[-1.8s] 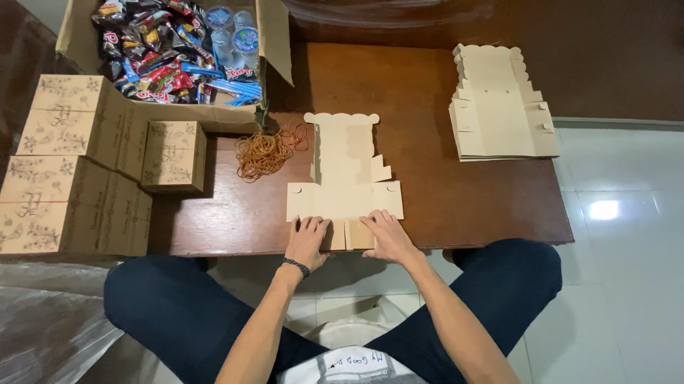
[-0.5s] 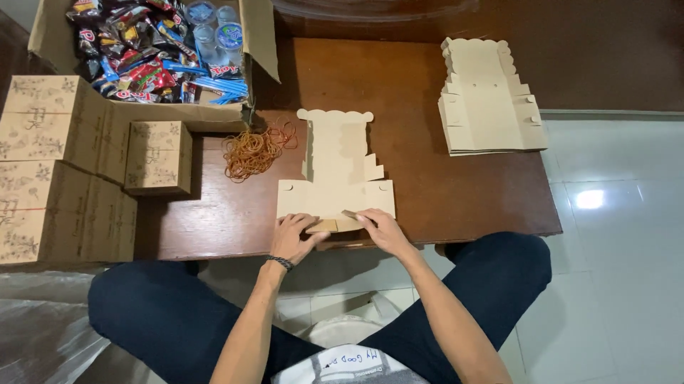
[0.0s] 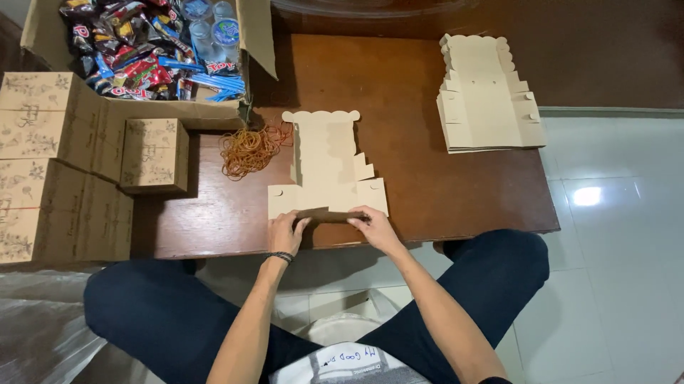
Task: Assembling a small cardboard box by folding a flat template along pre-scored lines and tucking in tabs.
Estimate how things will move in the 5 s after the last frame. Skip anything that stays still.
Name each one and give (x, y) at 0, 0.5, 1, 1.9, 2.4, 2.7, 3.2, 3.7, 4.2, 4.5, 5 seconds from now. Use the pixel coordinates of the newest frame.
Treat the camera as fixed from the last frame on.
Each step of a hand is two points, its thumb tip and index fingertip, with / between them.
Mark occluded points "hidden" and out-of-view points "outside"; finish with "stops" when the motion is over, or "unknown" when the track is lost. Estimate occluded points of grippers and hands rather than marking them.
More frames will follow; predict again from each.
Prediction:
left hand: (305, 218)/(303, 216) (300, 217)/(290, 205) (301, 220)/(306, 215) (296, 224)/(306, 212) stops
right hand: (349, 219)/(348, 211) (348, 213)/(360, 197) (302, 244)/(308, 218) (318, 247)/(335, 216) (325, 240)/(348, 213) (321, 233)/(346, 208) (329, 219)/(348, 195) (330, 215)/(339, 196) (347, 154)/(367, 138) (347, 145)/(346, 144) (341, 149)/(350, 145)

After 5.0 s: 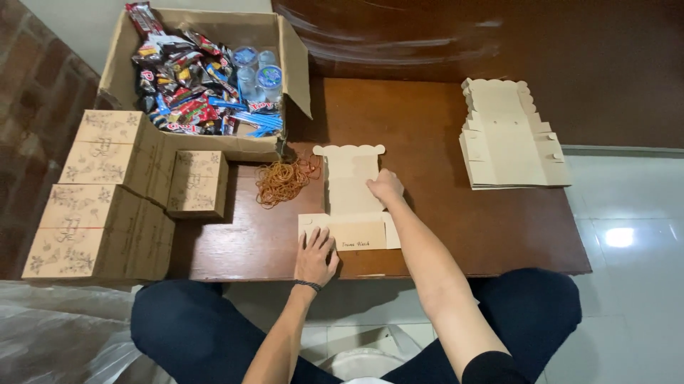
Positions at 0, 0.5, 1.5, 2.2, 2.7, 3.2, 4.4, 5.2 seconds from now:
brown cardboard box template: (352, 199) (352, 198) (358, 213) (356, 227) (360, 232) (357, 234) stops
left hand: (335, 251)/(334, 239) (333, 252)/(334, 239) (340, 247)/(332, 225) (333, 251)/(338, 231) (337, 241)/(337, 211) (338, 236)/(329, 224) (360, 246)/(346, 250) (351, 248)/(341, 246)
right hand: (371, 183)/(379, 179) (384, 182)/(383, 181) (386, 217)/(391, 225) (388, 234)/(383, 226) (390, 234)/(378, 227) (388, 229)/(377, 227) (389, 237)/(380, 224) (395, 236)/(381, 226)

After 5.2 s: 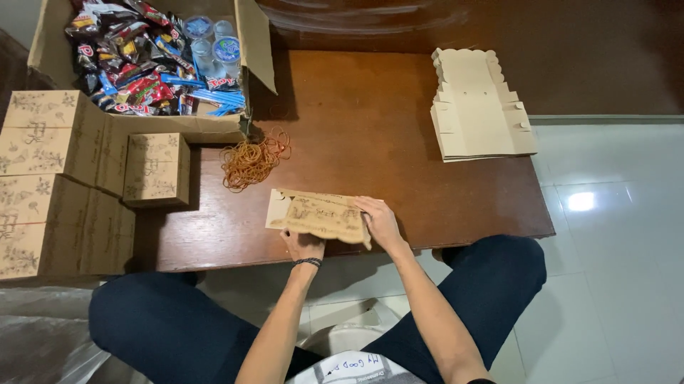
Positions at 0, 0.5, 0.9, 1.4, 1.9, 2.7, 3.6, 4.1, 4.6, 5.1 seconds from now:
brown cardboard box template: (324, 217) (320, 226) (323, 229) (325, 229) (325, 227) (324, 227) (323, 232) (330, 230) (319, 222) (325, 210)
left hand: (321, 227)/(311, 226) (316, 234)/(307, 232) (280, 254)/(273, 251) (272, 273)/(265, 269) (267, 280)/(261, 274) (265, 285)/(260, 277) (325, 247)/(318, 240) (327, 241)/(321, 234) (327, 238)/(314, 233) (327, 230)/(318, 231)
right hand: (366, 212)/(351, 203) (370, 215)/(357, 206) (357, 231)/(345, 211) (331, 224)/(339, 203) (286, 222)/(300, 201) (310, 216)/(315, 198) (342, 243)/(354, 213) (343, 268)/(330, 249) (348, 212)/(337, 202) (336, 203)/(329, 197)

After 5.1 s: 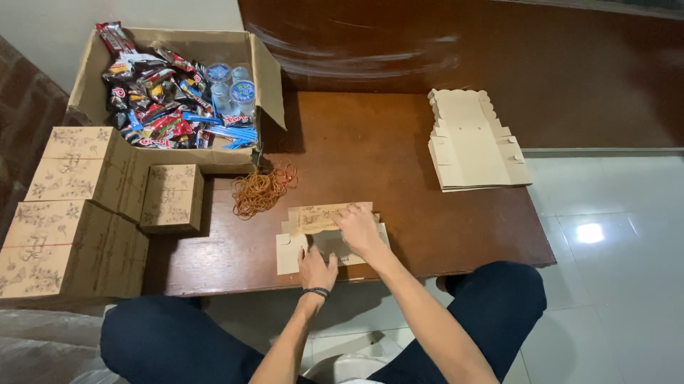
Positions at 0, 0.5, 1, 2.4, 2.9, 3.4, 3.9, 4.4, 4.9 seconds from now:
brown cardboard box template: (330, 234) (331, 233) (331, 234) (332, 233) (331, 234) (329, 234) (334, 233) (334, 232) (332, 213)
left hand: (332, 254)/(324, 255) (333, 259)/(323, 249) (325, 250)/(319, 254) (330, 260)/(326, 249) (331, 255)/(324, 240) (333, 255)/(327, 242) (331, 255)/(311, 245) (333, 258)/(322, 235) (327, 223)/(320, 198)
right hand: (341, 227)/(334, 221) (342, 239)/(332, 222) (335, 246)/(330, 230) (280, 229)/(291, 213) (311, 227)/(319, 207) (348, 221)/(358, 204) (350, 279)/(361, 258) (349, 258)/(364, 241) (349, 259)/(366, 238)

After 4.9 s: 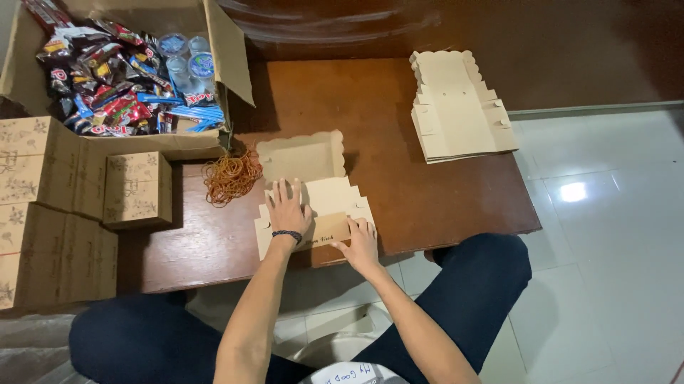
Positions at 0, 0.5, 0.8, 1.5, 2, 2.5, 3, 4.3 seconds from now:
left hand: (306, 206)/(297, 180) (311, 207)/(303, 190) (310, 252)/(301, 238) (295, 248)/(285, 242) (285, 246)/(274, 240) (280, 243)/(268, 234) (279, 243)/(271, 235) (344, 250)/(341, 238)
right hand: (330, 242)/(347, 219) (337, 238)/(346, 232) (342, 250)/(341, 243) (328, 239)/(330, 239) (341, 237)/(341, 235) (352, 232)/(350, 234) (351, 231)/(350, 229) (357, 232)/(365, 231)

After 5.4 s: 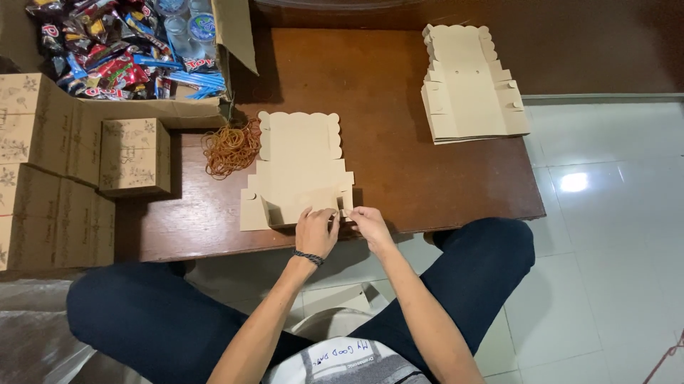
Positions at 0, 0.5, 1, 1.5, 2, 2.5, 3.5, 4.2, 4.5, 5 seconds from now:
left hand: (337, 219)/(337, 214) (338, 219)/(337, 213) (340, 219)/(338, 216) (338, 218)/(336, 213) (338, 219)/(337, 213) (336, 220)/(336, 212) (342, 224)/(338, 210) (346, 230)/(339, 212) (335, 233)/(339, 210) (330, 231)/(329, 209)

